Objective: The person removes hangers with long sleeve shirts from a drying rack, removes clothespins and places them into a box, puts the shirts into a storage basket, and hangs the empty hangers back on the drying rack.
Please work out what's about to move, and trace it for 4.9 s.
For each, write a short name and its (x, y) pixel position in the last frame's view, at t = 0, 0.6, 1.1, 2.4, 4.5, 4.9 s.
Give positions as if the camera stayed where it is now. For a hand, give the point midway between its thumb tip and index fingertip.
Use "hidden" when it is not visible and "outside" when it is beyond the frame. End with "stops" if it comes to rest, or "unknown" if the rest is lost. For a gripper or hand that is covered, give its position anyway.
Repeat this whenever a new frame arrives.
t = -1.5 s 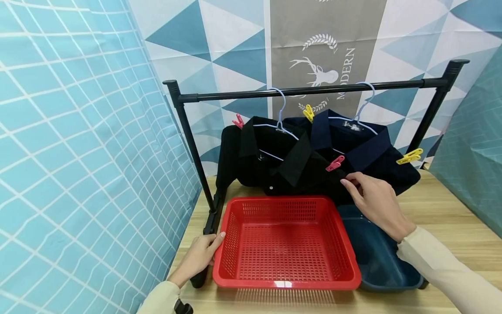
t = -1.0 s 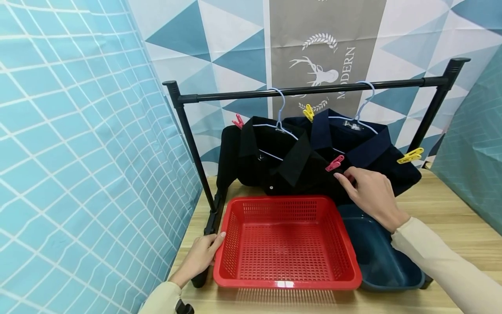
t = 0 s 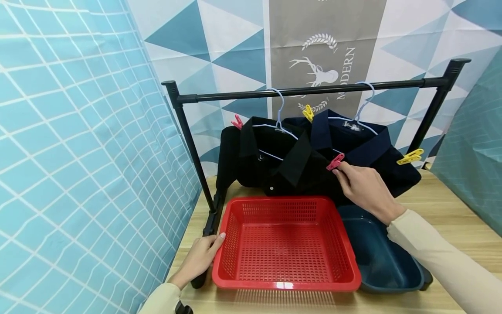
black long sleeve shirt: (284, 165) (286, 163) (302, 165) (301, 174) (281, 240) (282, 239)
light blue hanger: (279, 127) (281, 121) (286, 106) (294, 103) (279, 212) (280, 212)
pink clothespin: (336, 161) (338, 158) (361, 142) (382, 148) (347, 232) (347, 232)
pink clothespin: (237, 122) (242, 114) (234, 113) (219, 115) (230, 229) (230, 229)
left hand: (219, 243) (218, 243) (217, 245) (212, 245) (184, 225) (170, 211)
right hand: (335, 175) (339, 173) (358, 157) (377, 171) (348, 247) (349, 247)

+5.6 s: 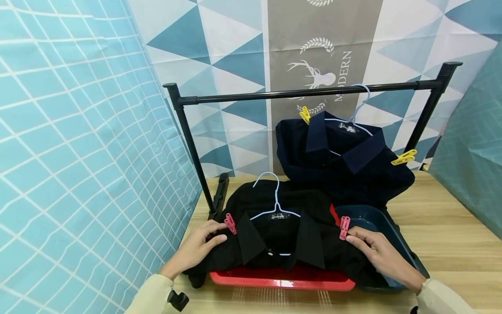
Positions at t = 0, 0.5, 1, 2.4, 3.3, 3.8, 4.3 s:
light blue hanger: (278, 208) (277, 213) (278, 216) stops
left hand: (222, 233) (222, 239) (221, 241) stops
right hand: (346, 242) (345, 243) (343, 236) (346, 228) (349, 229) (351, 226) (357, 220)

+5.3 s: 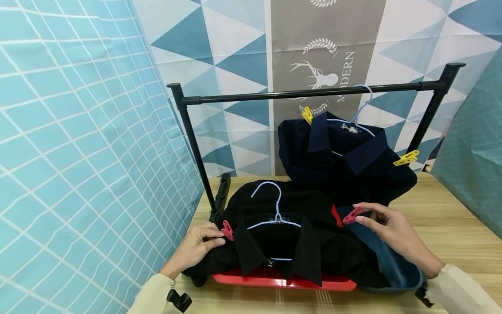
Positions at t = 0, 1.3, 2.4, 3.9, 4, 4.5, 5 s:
pink clothespin: (352, 215) (367, 220) (377, 232) (379, 251) stops
right hand: (356, 212) (368, 216) (370, 237) (372, 248) (371, 245) (360, 234) (346, 230)

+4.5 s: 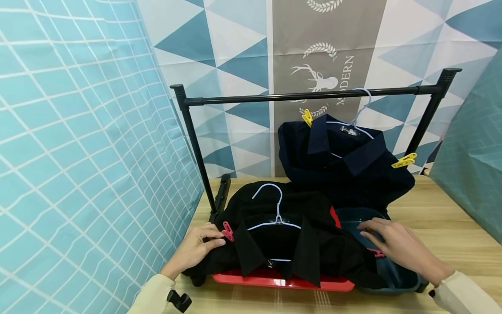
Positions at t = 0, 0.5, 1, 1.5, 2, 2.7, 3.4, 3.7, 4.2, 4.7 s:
light blue hanger: (278, 220) (279, 219) (280, 219) (279, 218) (279, 211) (280, 209) (281, 216) stops
right hand: (359, 235) (345, 230) (321, 231) (289, 231) (259, 232) (236, 230) (225, 235) stops

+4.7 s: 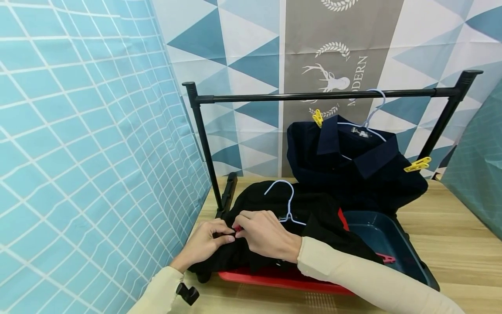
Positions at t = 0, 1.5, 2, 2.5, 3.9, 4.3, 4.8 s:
black long sleeve shirt: (292, 232) (290, 236) (287, 238) stops
light blue hanger: (289, 217) (288, 214) (287, 206) (286, 206) (286, 219) stops
pink clothespin: (238, 229) (244, 229) (254, 231) (267, 227) (296, 225) (301, 224) (310, 222)
right hand: (230, 234) (235, 232) (245, 232) (259, 228) (293, 223) (298, 222) (309, 220)

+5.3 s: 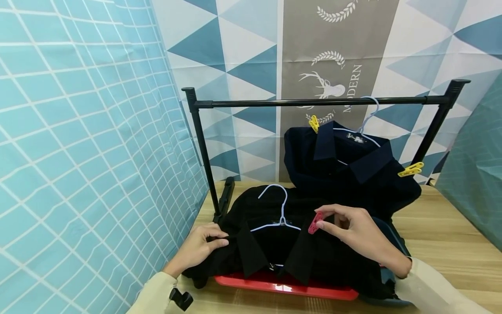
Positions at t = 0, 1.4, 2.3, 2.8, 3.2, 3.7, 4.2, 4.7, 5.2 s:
pink clothespin: (316, 222) (339, 224) (353, 226) (360, 230) (364, 233) (368, 236) (374, 241) (377, 247) (379, 252)
right hand: (315, 220) (339, 221) (354, 222) (360, 226) (363, 228) (368, 232) (373, 238) (373, 244) (375, 250)

